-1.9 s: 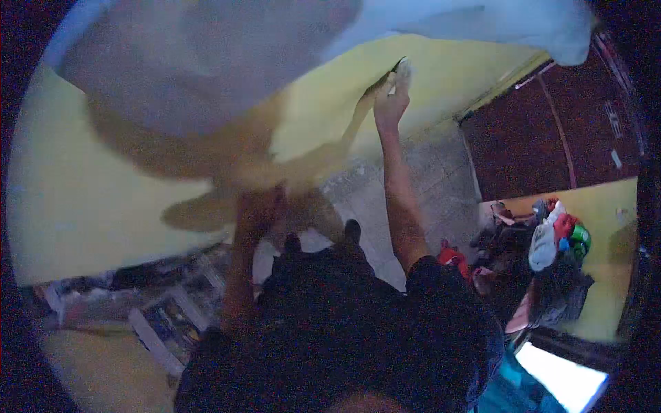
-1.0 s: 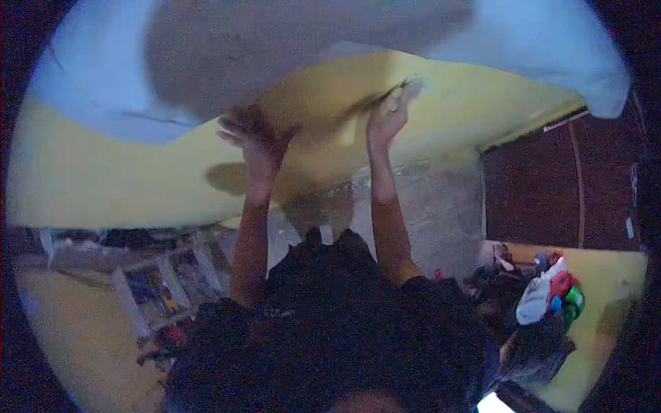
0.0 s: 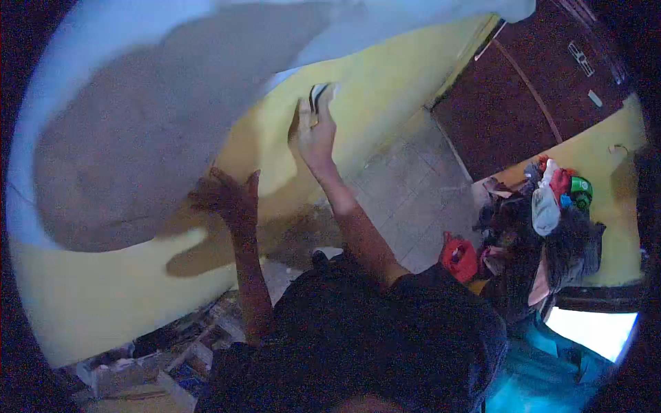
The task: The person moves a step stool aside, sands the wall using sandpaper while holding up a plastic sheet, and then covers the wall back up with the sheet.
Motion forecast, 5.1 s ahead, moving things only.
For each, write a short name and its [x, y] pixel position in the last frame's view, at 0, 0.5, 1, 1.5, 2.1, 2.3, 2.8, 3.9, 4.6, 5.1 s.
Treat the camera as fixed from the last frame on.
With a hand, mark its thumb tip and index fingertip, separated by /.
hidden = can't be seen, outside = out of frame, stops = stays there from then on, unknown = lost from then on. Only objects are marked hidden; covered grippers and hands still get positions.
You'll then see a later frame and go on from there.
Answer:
small folded piece of sandpaper: [322, 96] [318, 113] [296, 123] [308, 110] [309, 106] [268, 112] hidden [361, 182] [362, 181] [389, 85]
large pale blue-white sheet: [196, 77] [196, 77] [196, 77] [196, 77] [196, 77] [196, 77] [196, 77] outside outside [126, 105]
left hand: [257, 174]/[211, 166] [248, 180]/[203, 179] [240, 194]/[197, 193] unknown
right hand: [308, 102]/[321, 86] [309, 113]/[319, 112] [280, 145]/[299, 115] [299, 122]/[319, 105] [281, 128]/[294, 101] [263, 132]/[273, 105] [269, 129]/[267, 99] [375, 179]/[368, 182] [381, 175]/[370, 169] [422, 81]/[396, 65]

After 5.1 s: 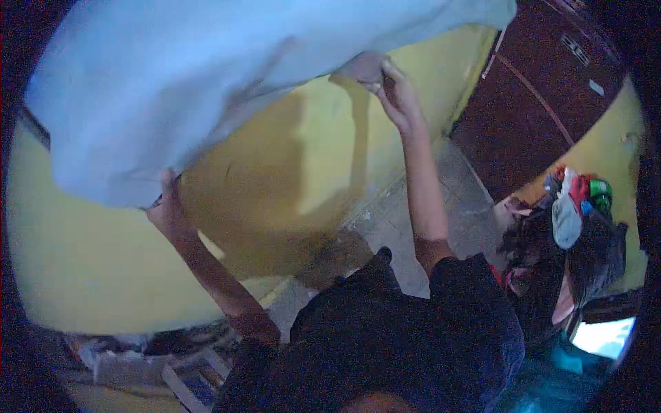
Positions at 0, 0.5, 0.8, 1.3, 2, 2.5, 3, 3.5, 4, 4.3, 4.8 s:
small folded piece of sandpaper: [367, 68] [356, 35] [354, 45] [351, 63] [313, 74] [331, 38] [352, 67] [379, 120] [469, 162] [487, 172] [474, 142]
large pale blue-white sheet: [227, 57] [231, 52] [240, 49] [230, 55] [227, 40] [236, 34] [226, 40] [268, 14] outside outside outside
left hand: [167, 171]/[154, 173] [163, 155]/[143, 163] [176, 170]/[160, 176] [176, 186]/[156, 187] [140, 175]/[140, 158] [132, 137]/[121, 126] [157, 151]/[148, 152] [171, 170]/[165, 170] [315, 112]/[295, 104] [358, 46]/[350, 45] [318, 22]/[303, 25]
right hand: [385, 62]/[370, 57] [373, 27]/[360, 20] [367, 40]/[354, 30] [365, 62]/[347, 53] [320, 71]/[309, 64] [336, 23]/[319, 21] [359, 55]/[344, 53] [387, 109]/[373, 108] [469, 163]/[464, 153] [491, 173]/[484, 166] [482, 134]/[471, 131]

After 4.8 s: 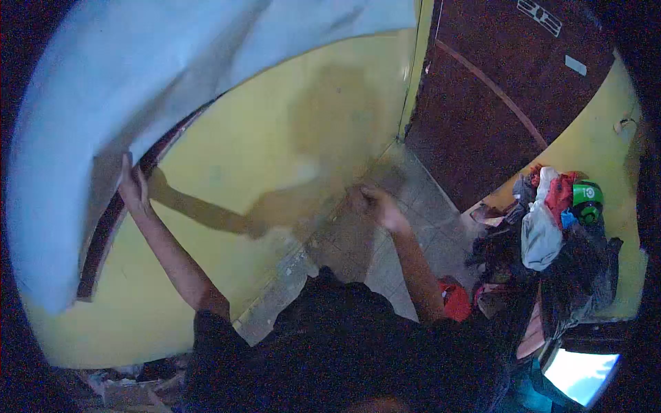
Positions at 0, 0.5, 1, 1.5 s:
small folded piece of sandpaper: [357, 199] [340, 45] [349, 5] [355, 17]
large pale blue-white sheet: [139, 67] [165, 78] [184, 41] [232, 28]
left hand: [124, 158]/[125, 154] [132, 171]/[126, 171] [129, 194]/[118, 193] [135, 177]/[127, 185]
right hand: [366, 188]/[356, 182] [349, 40]/[342, 36] [338, 5]/outside [343, 13]/[340, 10]

